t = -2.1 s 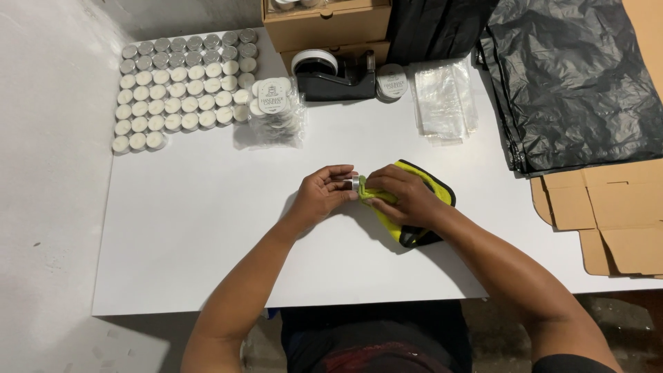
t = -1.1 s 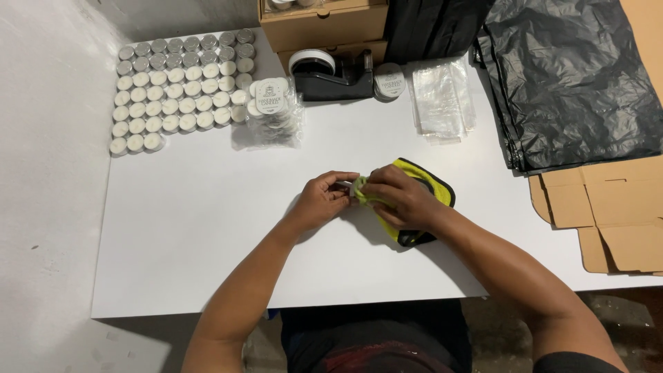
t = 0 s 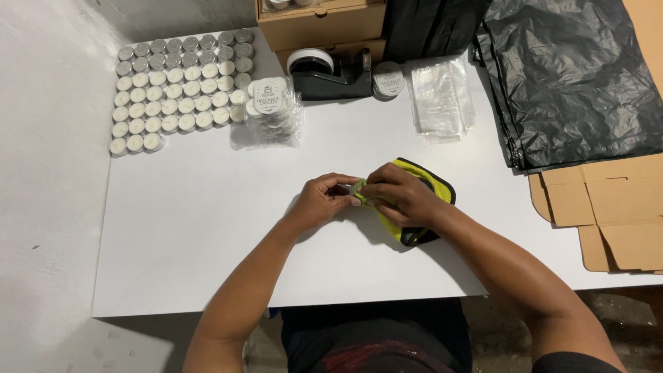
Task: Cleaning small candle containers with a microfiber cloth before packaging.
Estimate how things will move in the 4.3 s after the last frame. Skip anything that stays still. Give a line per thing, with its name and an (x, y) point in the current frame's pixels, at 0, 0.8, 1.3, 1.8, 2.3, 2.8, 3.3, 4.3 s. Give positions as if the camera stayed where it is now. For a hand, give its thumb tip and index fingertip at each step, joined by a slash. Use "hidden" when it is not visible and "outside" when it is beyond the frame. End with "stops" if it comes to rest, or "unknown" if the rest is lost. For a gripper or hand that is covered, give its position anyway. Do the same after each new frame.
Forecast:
white tealight candle in metal cup: (354, 191) (355, 192) (353, 192) (354, 190) (355, 195) (353, 192) (343, 180) (334, 175)
yellow and grey microfiber cloth: (413, 202) (415, 204) (412, 205) (414, 201) (417, 200) (421, 201) (453, 213) (453, 213)
left hand: (359, 205)/(359, 182) (355, 208)/(356, 184) (357, 210)/(355, 180) (357, 211)/(358, 183) (360, 213)/(359, 185) (357, 215)/(356, 184) (348, 199)/(342, 171) (339, 194)/(333, 167)
right hand: (371, 199)/(362, 193) (367, 203)/(358, 201) (367, 205)/(356, 204) (370, 196)/(360, 192) (373, 191)/(362, 188) (377, 189)/(368, 183) (436, 143)/(440, 143) (444, 133)/(448, 128)

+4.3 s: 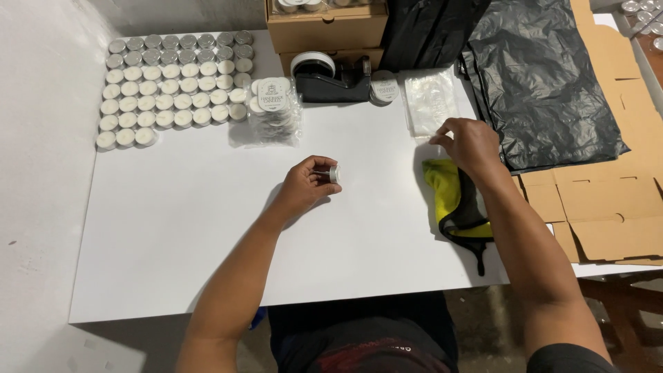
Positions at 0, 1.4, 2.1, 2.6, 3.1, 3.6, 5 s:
white tealight candle in metal cup: (335, 174) (328, 164) (327, 162) (326, 157) (365, 131) (383, 120) (383, 120)
white tealight candle in metal cup: (145, 137) (145, 137) (145, 137) (145, 137) (145, 137) (145, 137) (193, 157)
small clear plastic bag: (431, 108) (346, 169) (361, 139) (435, 114) (435, 116) hidden hidden
left hand: (340, 192)/(334, 166) (333, 179)/(326, 157) (334, 180)/(325, 158) (333, 174)/(324, 151) (370, 140)/(366, 119) (383, 136)/(376, 108) (202, 162)/(188, 155)
right hand: (435, 138)/(439, 133) (383, 187)/(371, 181) (405, 150)/(394, 145) (459, 125)/(457, 115) (460, 142)/(459, 136) (438, 184)/(450, 168) (422, 185)/(413, 166)

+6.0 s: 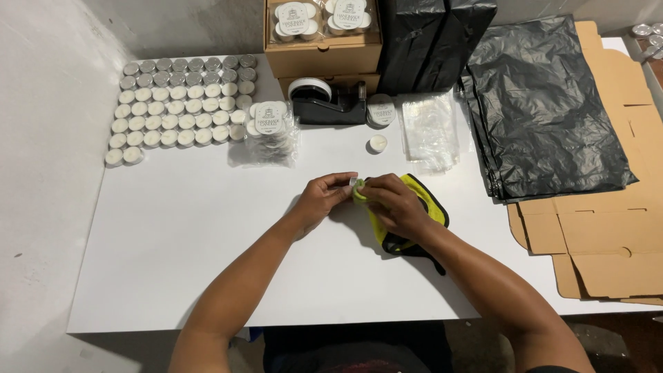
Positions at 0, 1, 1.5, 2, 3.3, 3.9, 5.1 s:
yellow and grey microfiber cloth: (408, 218) (406, 212) (398, 216) (398, 219) (400, 222) (390, 217) (389, 217)
left hand: (352, 190)/(356, 175) (357, 203)/(360, 186) (358, 198)/(357, 179) (356, 197)/(357, 179) (351, 195)/(352, 178) (358, 195)/(356, 177) (357, 198)/(357, 179)
right hand: (365, 199)/(359, 191) (372, 189)/(371, 182) (369, 186)/(368, 179) (369, 195)/(368, 185) (367, 200)/(362, 197) (369, 185)/(363, 180) (366, 190)/(363, 185)

